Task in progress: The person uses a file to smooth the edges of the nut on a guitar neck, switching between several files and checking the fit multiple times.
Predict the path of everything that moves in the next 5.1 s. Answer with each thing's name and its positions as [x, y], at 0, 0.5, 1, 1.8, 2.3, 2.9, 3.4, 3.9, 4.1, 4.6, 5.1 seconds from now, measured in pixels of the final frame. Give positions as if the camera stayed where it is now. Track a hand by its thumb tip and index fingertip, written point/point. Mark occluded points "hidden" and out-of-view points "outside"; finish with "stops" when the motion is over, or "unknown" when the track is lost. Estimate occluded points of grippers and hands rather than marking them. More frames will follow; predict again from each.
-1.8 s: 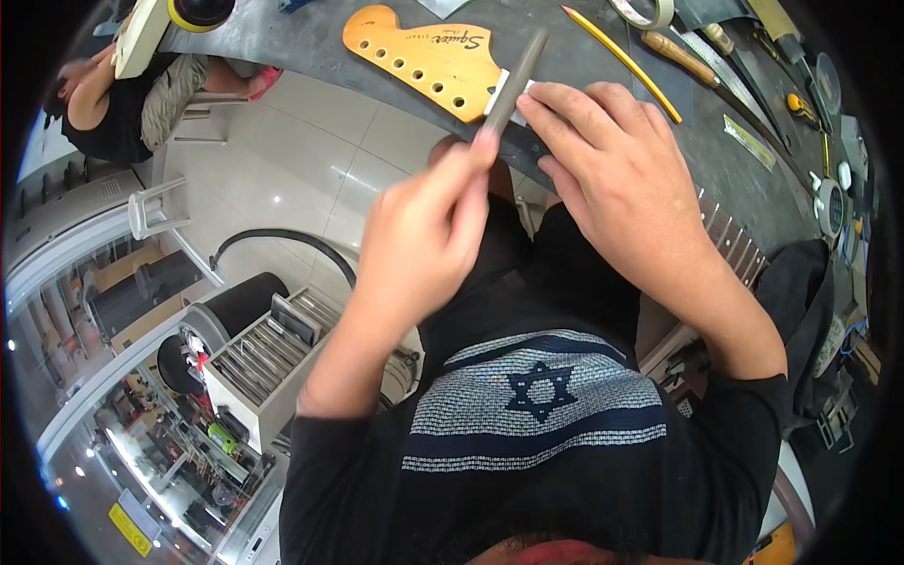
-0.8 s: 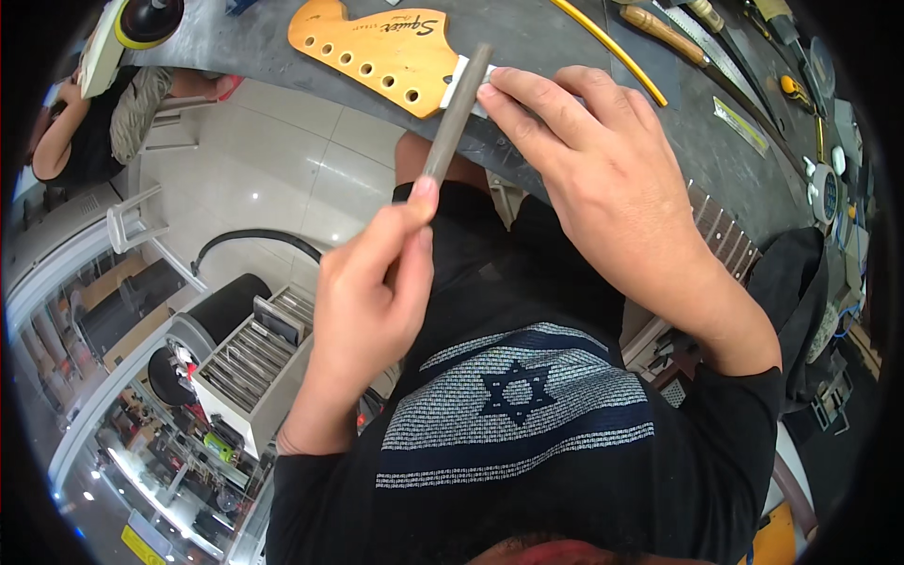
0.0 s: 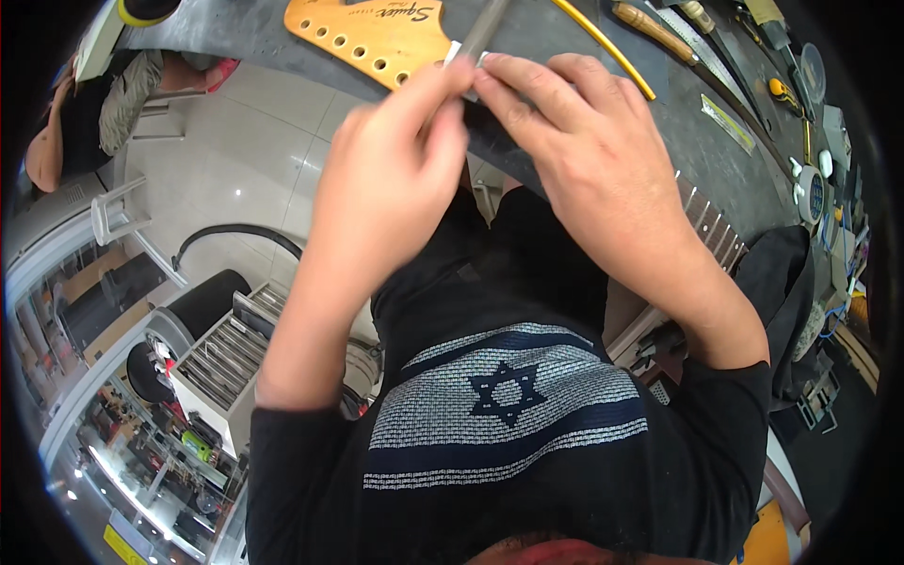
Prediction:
short half-round file with plain wooden handle: [477, 40] [463, 78] [450, 84] [474, 39] [458, 60] [442, 100] [483, 48] [434, 120] [443, 79] [433, 125] [475, 42]
left hand: [444, 108]/[460, 76] [426, 165]/[442, 122] [423, 169]/[435, 126] [455, 97]/[466, 67] [433, 129]/[445, 91] [411, 186]/[425, 144] [449, 121]/[463, 86] [402, 214]/[416, 170] [447, 94]/[458, 65] [408, 203]/[421, 152] [441, 113]/[454, 78]

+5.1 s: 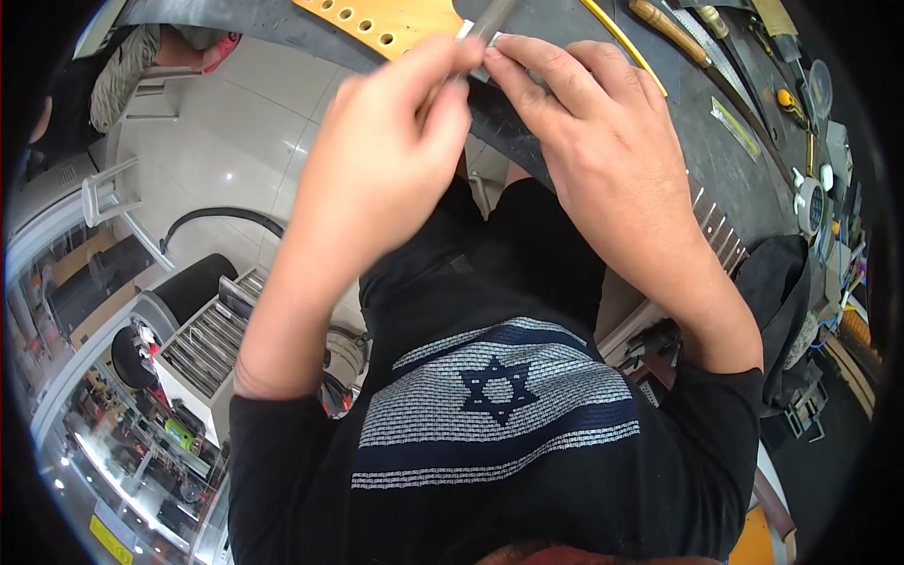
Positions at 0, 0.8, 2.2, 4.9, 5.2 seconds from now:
short half-round file with plain wooden handle: [487, 24] outside [280, 18] outside outside
left hand: [447, 94]/[462, 59] [456, 52]/[468, 15] [330, 55]/[249, 6] outside [306, 20]/outside
right hand: [553, 129]/[500, 55] [557, 127]/[504, 60] [632, 196]/[629, 79] unknown

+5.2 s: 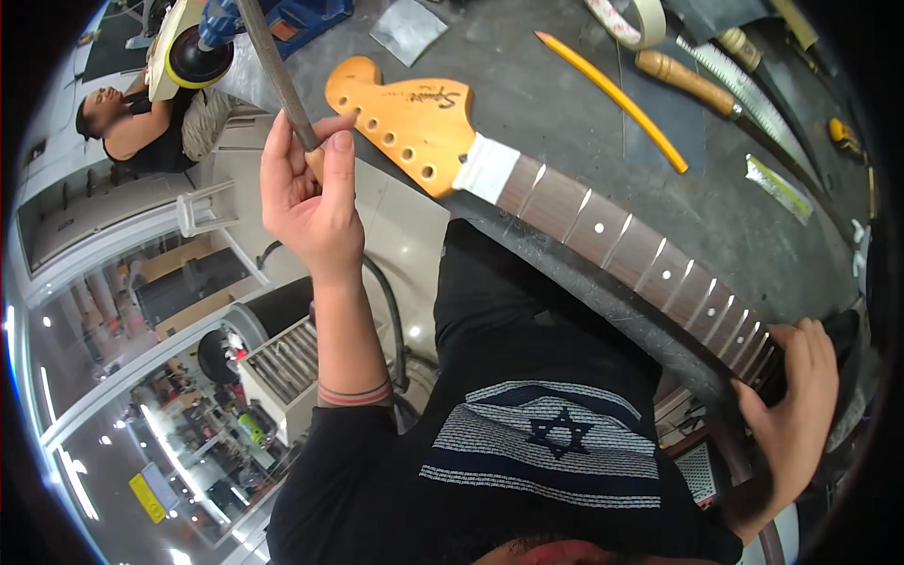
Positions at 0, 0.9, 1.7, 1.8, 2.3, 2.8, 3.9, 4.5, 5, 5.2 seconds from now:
short half-round file with plain wooden handle: [290, 99] [831, 136] hidden hidden hidden hidden hidden hidden hidden hidden
long tapered file with wooden handle and metal ferrule: [763, 138] [763, 138] [763, 138] [763, 138] [763, 138] [763, 138] [754, 130] [800, 341] [408, 246] [413, 228]
left hand: [331, 136]/[289, 104] [648, 274]/[648, 230] outside outside outside [438, 28]/[439, 1] [436, 10]/outside [547, 326]/[598, 175] [373, 300]/[413, 274] [385, 287]/[413, 249]
right hand: [752, 388]/[784, 331] [823, 167]/[818, 183] unknown

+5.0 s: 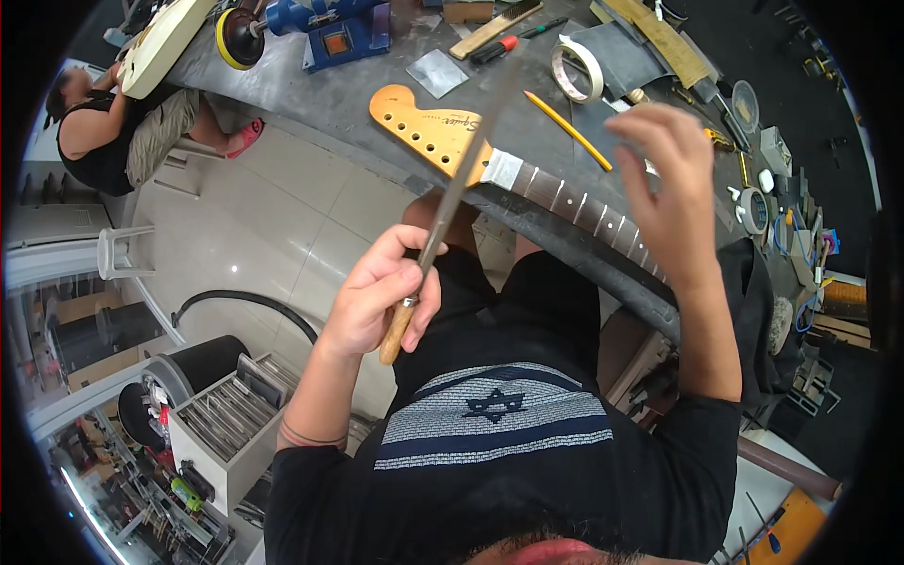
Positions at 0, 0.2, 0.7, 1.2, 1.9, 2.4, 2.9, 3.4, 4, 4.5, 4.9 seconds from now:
long tapered file with wooden handle and metal ferrule: [446, 212] [438, 207] [451, 242] [448, 245] [637, 114] [647, 140] [662, 135] stops
small thin file with black and yellow handle: [694, 107] [694, 107] [694, 107] [694, 107] [694, 107] [685, 105] [603, 132] [450, 200] [480, 200] [478, 195] [468, 197]
left hand: [411, 258]/[441, 240] [413, 254]/[430, 230] [431, 280]/[438, 237] [421, 300]/[426, 255] [604, 124]/[611, 103] [615, 142]/[621, 130] [632, 167]/[619, 143] [439, 212]/[451, 180] [470, 209]/[478, 180] [471, 207]/[480, 174] [466, 213]/[468, 176]
right hand: [622, 154]/[615, 128] [546, 202]/[531, 179] [531, 214]/[512, 176] [533, 212]/[506, 178] [719, 117]/[718, 105] [688, 106]/[689, 100] [636, 211]/[635, 189] [550, 211]/[535, 179] [541, 212]/[510, 174] [540, 212]/[508, 172] [537, 204]/[511, 171]

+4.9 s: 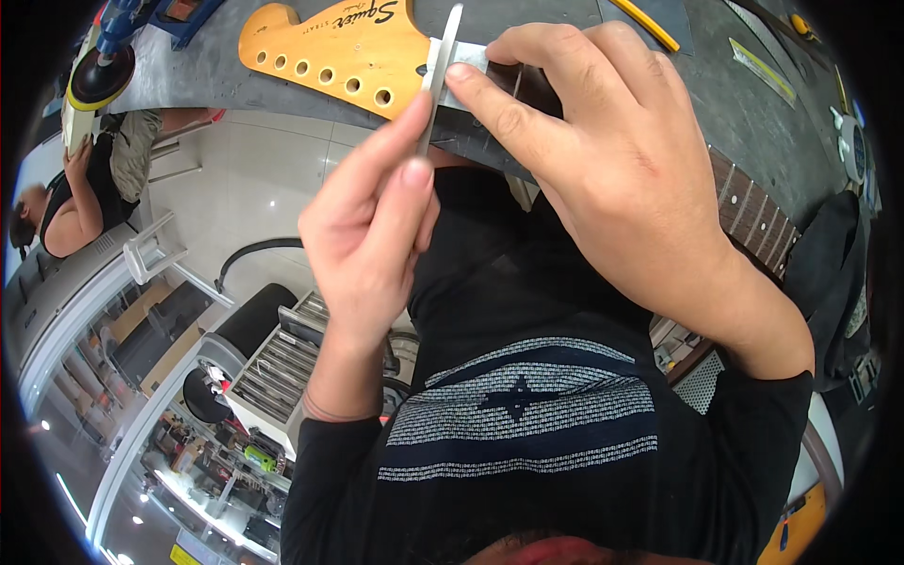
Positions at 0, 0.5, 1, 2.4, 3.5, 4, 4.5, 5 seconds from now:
small thin file with black and yellow handle: [429, 120] [420, 112] [422, 108] [429, 160] [420, 142] [436, 136] [423, 101] [426, 174]
left hand: [415, 162]/[411, 94] [407, 167]/[407, 104] [402, 141]/[406, 75] [413, 202]/[408, 130] [406, 173]/[402, 99] [423, 179]/[417, 105] [410, 129]/[409, 61] [414, 208]/[412, 138]
right hand: [542, 119]/[472, 72] [527, 130]/[460, 78] [524, 127]/[469, 72] [518, 134]/[477, 82] [523, 139]/[471, 85] [536, 130]/[489, 82] [534, 135]/[478, 83] [518, 135]/[464, 74]

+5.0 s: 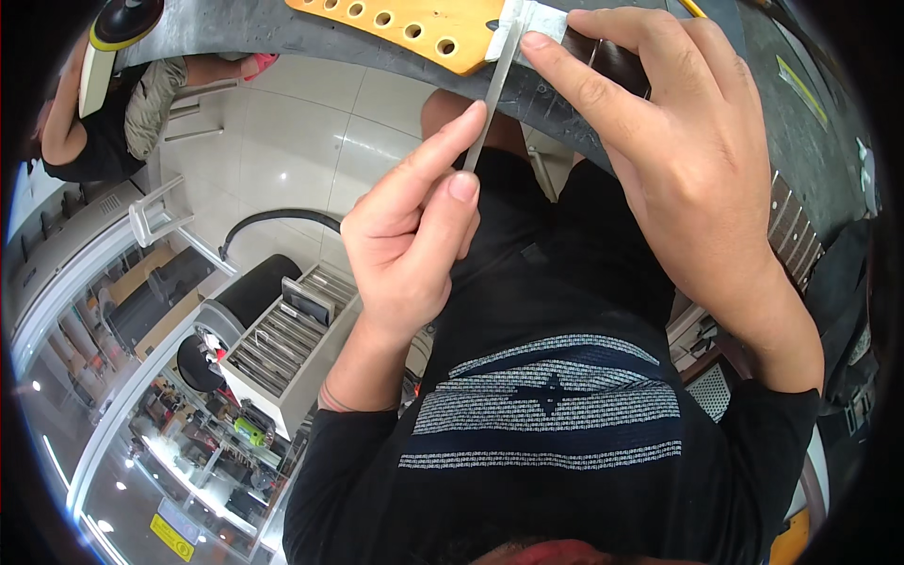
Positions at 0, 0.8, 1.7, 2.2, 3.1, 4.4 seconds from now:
small thin file with black and yellow handle: [480, 137] [469, 109] [503, 5] [478, 113] [505, 42] [480, 127]
left hand: [465, 170]/[468, 98] [454, 146]/[443, 70] [481, 85]/[498, 23] [449, 199]/[482, 127] [480, 121]/[507, 59] [451, 194]/[480, 143]
right hand: [589, 109]/[544, 37] [628, 111]/[569, 45] [627, 121]/[551, 53] [625, 123]/[557, 58] [627, 130]/[556, 63] [610, 128]/[575, 58]

